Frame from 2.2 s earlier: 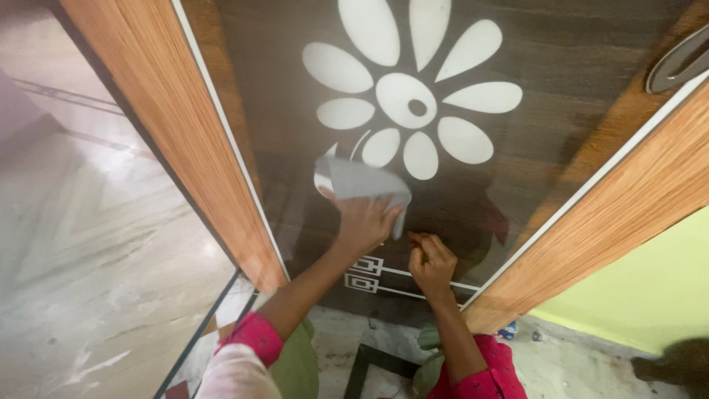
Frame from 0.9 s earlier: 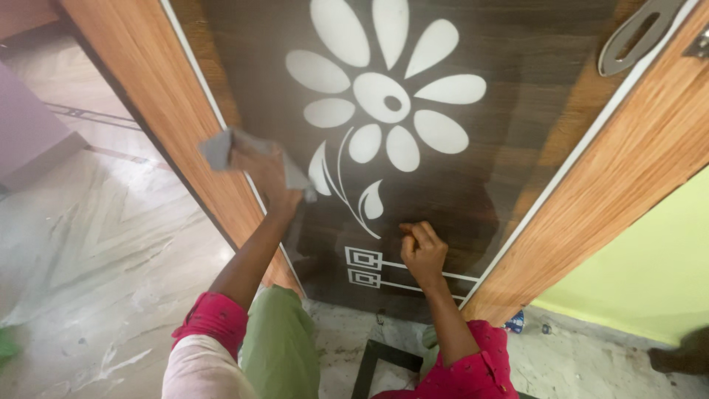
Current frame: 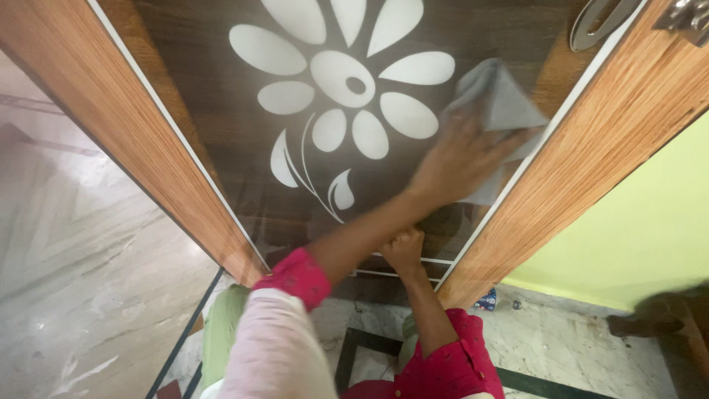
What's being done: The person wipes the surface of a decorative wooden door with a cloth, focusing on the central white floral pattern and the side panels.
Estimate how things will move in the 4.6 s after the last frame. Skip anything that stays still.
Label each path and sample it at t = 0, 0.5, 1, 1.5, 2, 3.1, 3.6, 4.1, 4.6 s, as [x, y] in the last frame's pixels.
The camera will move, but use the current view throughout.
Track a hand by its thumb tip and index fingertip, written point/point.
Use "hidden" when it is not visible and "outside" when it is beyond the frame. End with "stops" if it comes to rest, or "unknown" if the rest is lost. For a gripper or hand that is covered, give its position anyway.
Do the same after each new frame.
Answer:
grey cloth: [495, 113] [527, 144] [555, 171] [581, 196] [476, 147] [307, 220] [317, 208] [316, 189] [325, 203]
right hand: [387, 225]/[384, 217] [389, 220]/[378, 213] [389, 223]/[383, 216] [381, 227]/[379, 217] [383, 229]/[384, 222] [342, 234]/[340, 221] [336, 228]/[345, 205] [340, 205]/[339, 186] [339, 214]/[340, 195]

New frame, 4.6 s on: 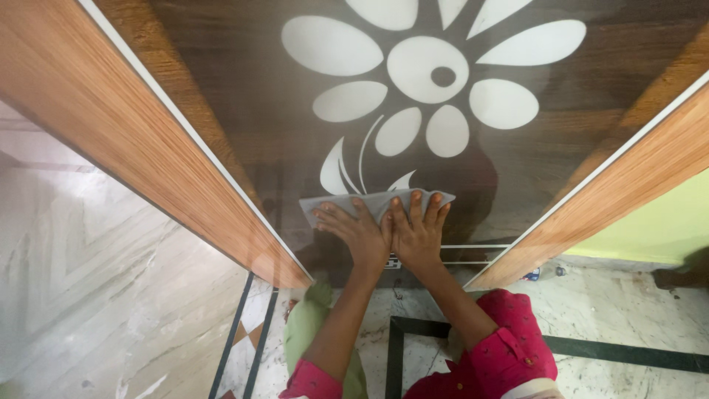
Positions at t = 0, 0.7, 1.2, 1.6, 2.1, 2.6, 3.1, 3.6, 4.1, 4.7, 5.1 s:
grey cloth: [377, 206] [382, 238] [380, 193] [387, 175] [387, 196] [389, 216] [391, 240] [389, 234] [387, 203] [393, 203] [397, 206]
left hand: [388, 212]/[353, 200] [389, 254]/[376, 233] [391, 199]/[358, 181] [399, 185]/[350, 165] [393, 204]/[359, 191] [395, 229]/[372, 208] [398, 268]/[387, 242] [397, 260]/[389, 231] [398, 216]/[382, 195] [403, 206]/[376, 192] [403, 211]/[377, 194]
right hand: [391, 215]/[395, 196] [395, 263]/[392, 235] [398, 208]/[406, 182] [410, 188]/[422, 164] [400, 203]/[411, 185] [401, 231]/[404, 209] [404, 266]/[401, 237] [403, 260]/[400, 231] [401, 218]/[398, 194] [413, 213]/[411, 204] [420, 216]/[416, 206]

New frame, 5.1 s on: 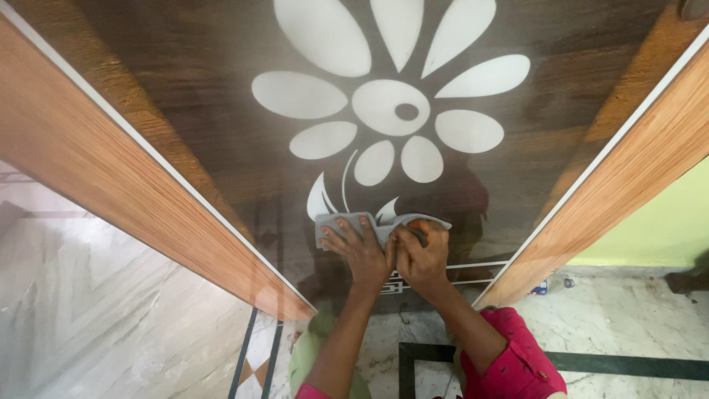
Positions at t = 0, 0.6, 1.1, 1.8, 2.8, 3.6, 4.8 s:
grey cloth: [380, 228] [370, 225] [384, 227] [471, 210] [578, 226] [431, 228] [567, 229]
left hand: [389, 233]/[360, 218] [380, 250]/[350, 226] [401, 266]/[377, 244] [356, 251]/[342, 246] [368, 248]/[342, 251] stops
right hand: [402, 237]/[397, 227] [370, 262]/[374, 236] [386, 252]/[387, 235] [463, 226]/[465, 204] [570, 238]/[609, 222] [403, 241]/[437, 223] [546, 219]/[608, 212]

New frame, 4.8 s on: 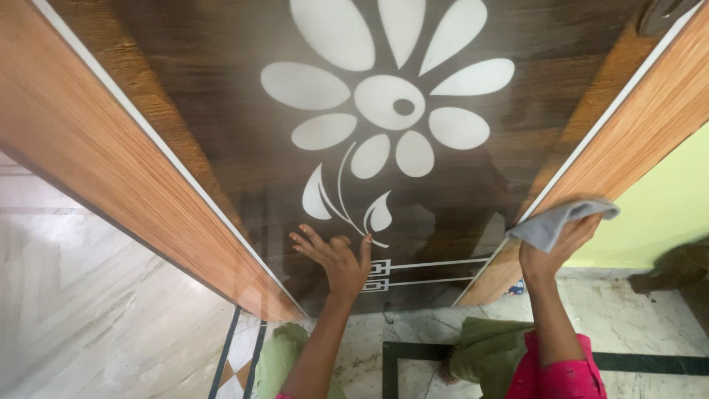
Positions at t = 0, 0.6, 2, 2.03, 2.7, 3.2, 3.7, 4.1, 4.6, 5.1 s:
grey cloth: [556, 223] [494, 250] [429, 242] [428, 241] [399, 235] [380, 231] [348, 221] [320, 213] [230, 223] [262, 263]
left hand: [368, 237]/[344, 239] [359, 246]/[342, 233] [373, 240]/[342, 220] [372, 240]/[343, 219] [421, 288]/[422, 274] [406, 283]/[389, 255] [376, 239]/[359, 218] [370, 221]/[330, 202] [257, 217]/[198, 221] [269, 258]/[261, 270]
right hand: [536, 214]/[593, 206] [489, 253]/[513, 241] [427, 248]/[446, 237] [425, 247]/[444, 235] [392, 239]/[412, 228] [374, 246]/[390, 224] [385, 246]/[385, 226] [385, 244]/[385, 227] [403, 230]/[397, 220] [407, 227]/[402, 221]

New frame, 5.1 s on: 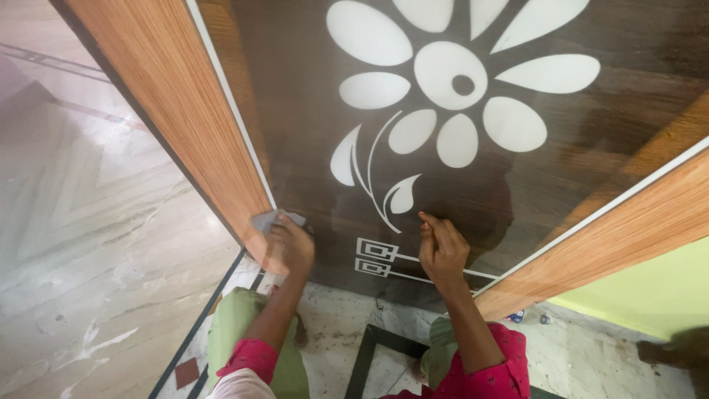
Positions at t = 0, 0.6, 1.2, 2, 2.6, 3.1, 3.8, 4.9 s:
grey cloth: [275, 222] [339, 217] [316, 173] [227, 176] [222, 194] [268, 202] [325, 204] [401, 208]
left hand: [283, 218]/[273, 228] [370, 221]/[323, 208] [353, 188]/[337, 160] [240, 175]/[194, 180] [224, 187]/[216, 192] [274, 196]/[251, 208] [350, 201]/[303, 199] [410, 232]/[418, 211]
right hand: [426, 222]/[423, 214] [420, 221]/[414, 212] [414, 223]/[409, 216] [415, 227]/[408, 219] [416, 227]/[409, 220] [416, 225]/[409, 218] [415, 225]/[408, 219] [392, 242]/[399, 216]

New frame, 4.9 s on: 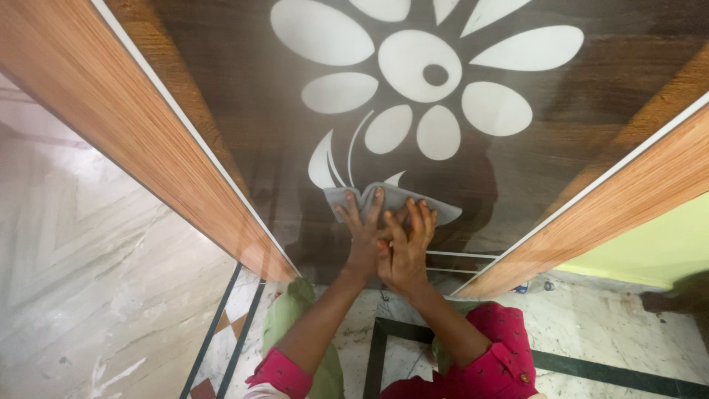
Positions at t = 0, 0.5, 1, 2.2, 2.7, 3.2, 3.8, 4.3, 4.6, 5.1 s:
grey cloth: [388, 203] [389, 196] [389, 196] [387, 234] [388, 200] [384, 205] [385, 229] [384, 235] [380, 230] [376, 201]
left hand: [401, 225]/[407, 203] [372, 196]/[360, 176] [387, 205]/[367, 186] [389, 252]/[377, 225] [381, 219]/[370, 195] [383, 215]/[369, 196] [387, 249]/[375, 225] [387, 256]/[377, 229] [387, 248]/[368, 223] [379, 213]/[365, 192]
right hand: [381, 242]/[385, 214] [401, 210]/[401, 192] [391, 211]/[395, 190] [393, 262]/[390, 233] [389, 219]/[404, 198] [389, 222]/[397, 202] [394, 256]/[391, 231] [392, 262]/[389, 235] [389, 255]/[387, 230] [385, 216]/[395, 195]

